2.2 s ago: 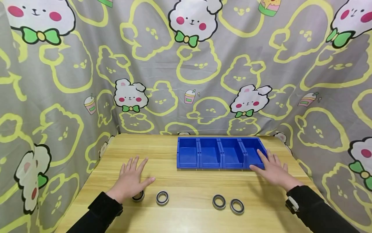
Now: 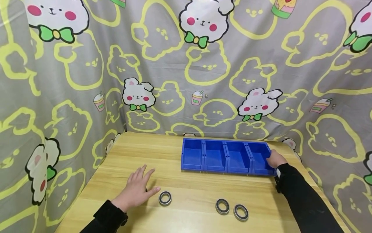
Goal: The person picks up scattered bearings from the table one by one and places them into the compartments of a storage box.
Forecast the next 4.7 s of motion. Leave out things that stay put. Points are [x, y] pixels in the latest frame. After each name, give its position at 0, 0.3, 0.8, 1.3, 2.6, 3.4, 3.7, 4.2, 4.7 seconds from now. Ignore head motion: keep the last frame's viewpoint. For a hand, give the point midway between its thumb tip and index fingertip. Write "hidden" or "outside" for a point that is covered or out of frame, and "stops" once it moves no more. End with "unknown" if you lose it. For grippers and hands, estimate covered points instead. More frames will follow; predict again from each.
blue four-compartment storage box: [227, 157] [226, 157] [214, 161] [207, 166] [205, 170] stops
black and silver ring bearing: [141, 193] [141, 193] [141, 193] [141, 193] [141, 193] [141, 191] [142, 190] [148, 170] [167, 162]
left hand: [160, 179] [160, 178] [160, 177] [157, 178] [154, 187] [148, 194] [148, 194] [156, 173] [174, 165]
right hand: [274, 157] [275, 156] [265, 161] [260, 166] [257, 169] stops

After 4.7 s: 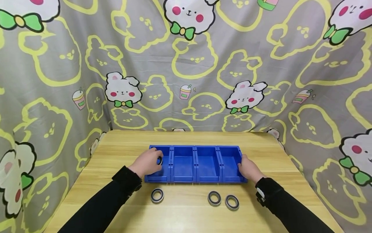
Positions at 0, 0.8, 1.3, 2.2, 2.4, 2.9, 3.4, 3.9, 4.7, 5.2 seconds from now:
black and silver ring bearing: [157, 195] [157, 195] [157, 195] [157, 195] [158, 195] [159, 195] [158, 195] [162, 189] [183, 159] hidden
left hand: [165, 163] [168, 164] [169, 161] [171, 195] [169, 198] [167, 200] [165, 199] [169, 193] [189, 163] [191, 165]

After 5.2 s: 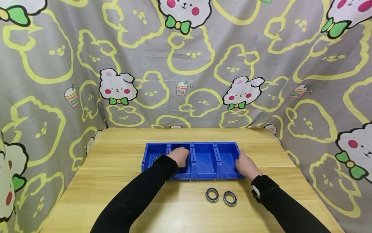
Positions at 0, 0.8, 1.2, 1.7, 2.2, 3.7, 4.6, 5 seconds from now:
left hand: [188, 162] [190, 162] [191, 158] [159, 141] [149, 155] stops
right hand: [243, 156] [243, 157] [243, 157] [244, 157] [243, 157] [224, 164] [212, 202] [213, 200]

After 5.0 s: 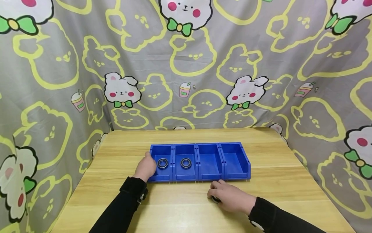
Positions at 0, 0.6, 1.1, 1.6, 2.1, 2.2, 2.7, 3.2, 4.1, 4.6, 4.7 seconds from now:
black and silver ring bearing: [216, 196] [214, 177] [209, 157] [207, 161] stops
right hand: [217, 201] [214, 180] [210, 161] [207, 162] [207, 162] [207, 161] [208, 164] [226, 191] [233, 203] [236, 204] [236, 204]

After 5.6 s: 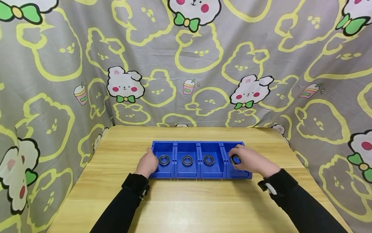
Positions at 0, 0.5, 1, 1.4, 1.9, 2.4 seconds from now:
right hand: [236, 162] [235, 160] [233, 161] [232, 161] [233, 159] [239, 154]

